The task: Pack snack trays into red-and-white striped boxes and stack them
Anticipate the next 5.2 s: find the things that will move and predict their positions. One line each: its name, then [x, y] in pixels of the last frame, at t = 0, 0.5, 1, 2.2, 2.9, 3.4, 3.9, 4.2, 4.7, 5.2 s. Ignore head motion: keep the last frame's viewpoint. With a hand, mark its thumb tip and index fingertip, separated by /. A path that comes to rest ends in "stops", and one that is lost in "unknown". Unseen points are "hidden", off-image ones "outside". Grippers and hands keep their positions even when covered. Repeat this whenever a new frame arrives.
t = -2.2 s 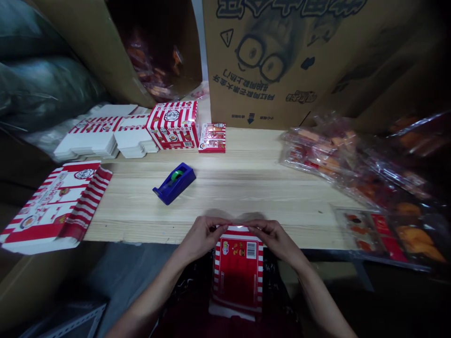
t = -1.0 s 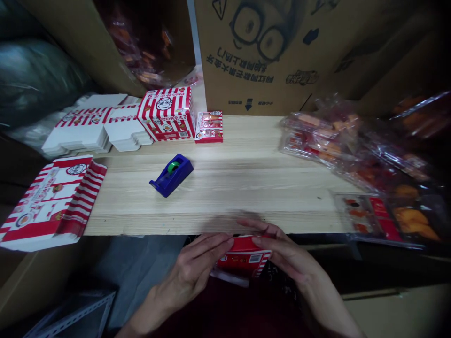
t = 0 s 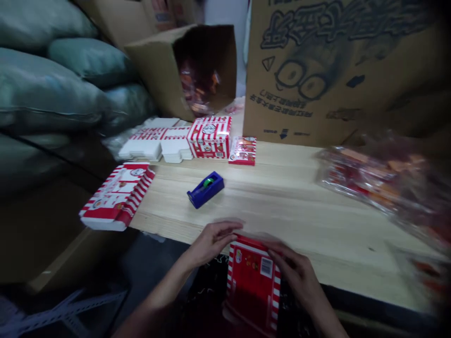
red-and-white striped snack box: [252, 285] [255, 279] [261, 275] [273, 269] [259, 213] [259, 219] [255, 221] stops
snack tray in clear wrapper: [426, 277] [426, 277] [426, 277] [426, 277] [426, 277] [380, 258] [332, 239] [297, 219] [282, 227] [241, 213]
left hand: [231, 228]/[237, 219] [200, 192]/[196, 198] [190, 199]/[188, 204] [271, 222]/[273, 216] [266, 227]/[271, 205] [285, 240]/[294, 213] [298, 235]/[297, 220] [259, 221]/[256, 206] [256, 279]/[264, 231] [222, 237]/[238, 223]
right hand: [270, 251]/[262, 244] [276, 256]/[268, 246] [292, 249]/[285, 238] [317, 241]/[306, 220] [341, 229]/[345, 217] unknown

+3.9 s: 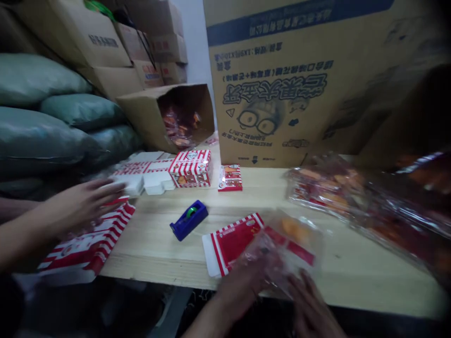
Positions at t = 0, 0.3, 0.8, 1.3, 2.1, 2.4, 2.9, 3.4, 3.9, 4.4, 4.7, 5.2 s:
red-and-white striped snack box: [234, 244] [234, 244] [234, 244] [234, 244] [238, 249] [239, 257] [239, 262] [239, 269] [244, 264] [244, 267] [245, 268] [246, 271]
snack tray in clear wrapper: [280, 252] [250, 238] [244, 253] [215, 239] [174, 278] [175, 277] [174, 274] [175, 272] [188, 266] [188, 265] [187, 265] [191, 269]
left hand: [265, 254]/[268, 240] [232, 245]/[232, 231] [234, 311]/[234, 254] [201, 269]/[214, 250] [164, 280]/[164, 268] [169, 277]/[174, 269] [172, 272]/[184, 257] [172, 270]/[178, 263] [188, 260]/[197, 238] [186, 260]/[197, 239] [186, 260]/[199, 240] [193, 263]/[205, 244]
right hand: [295, 307]/[288, 288] [283, 276]/[299, 249] [267, 240]/[264, 226] [232, 219]/[227, 214] [240, 272]/[222, 230] [241, 282]/[223, 236] [241, 286]/[222, 241] [241, 291]/[223, 245] [243, 287]/[227, 243] [241, 289]/[229, 243] [241, 291]/[227, 247] [241, 295]/[226, 247]

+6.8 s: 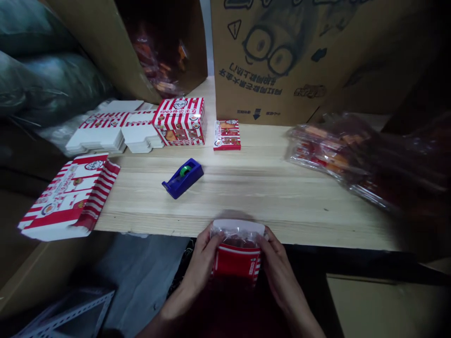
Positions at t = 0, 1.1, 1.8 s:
red-and-white striped snack box: [237, 255] [234, 266] [231, 267]
right hand: [258, 234]/[251, 220] [252, 238]/[248, 227] [248, 242]/[243, 241]

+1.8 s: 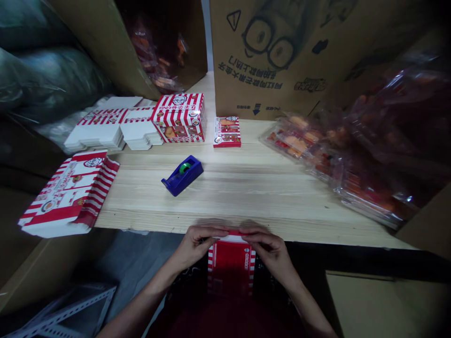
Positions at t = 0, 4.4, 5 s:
red-and-white striped snack box: [231, 265] hidden [229, 276]
right hand: [249, 240]/[243, 238] [435, 226]/outside [241, 240]/[237, 236]

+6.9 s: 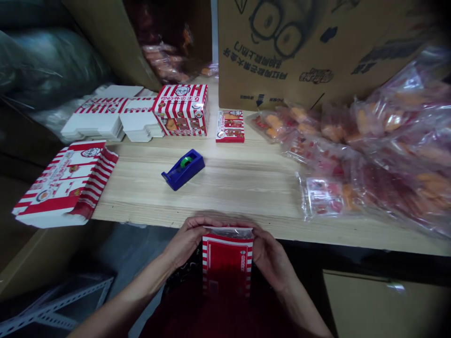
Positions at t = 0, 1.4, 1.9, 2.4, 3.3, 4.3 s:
red-and-white striped snack box: [228, 263] [228, 258] [226, 261] [225, 261] [224, 261] [238, 252]
left hand: [214, 232]/[221, 226] [226, 225]/[231, 222] [222, 228]/[226, 226] [220, 230]/[225, 228] [215, 234]/[225, 227] [170, 176]/[166, 167]
right hand: [253, 231]/[242, 223] [241, 229]/[235, 220] [240, 231]/[230, 224] [245, 239]/[233, 226] [247, 247]/[237, 232] [263, 239]/[254, 230]

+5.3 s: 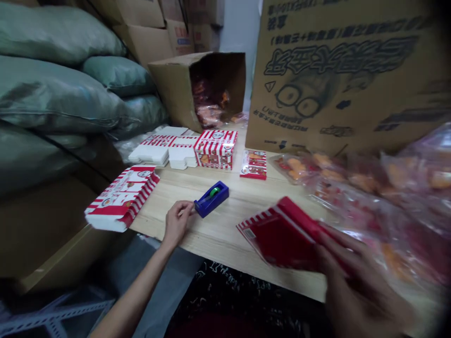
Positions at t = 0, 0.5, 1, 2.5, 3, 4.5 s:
red-and-white striped snack box: [274, 256] [280, 239] [283, 236] [248, 155] stops
red-and-white striped flat box: [183, 147] [183, 147] [183, 147] hidden [251, 260] [259, 275]
left hand: [199, 205]/[197, 209] [275, 228]/[247, 200] [227, 216]/[227, 194] unknown

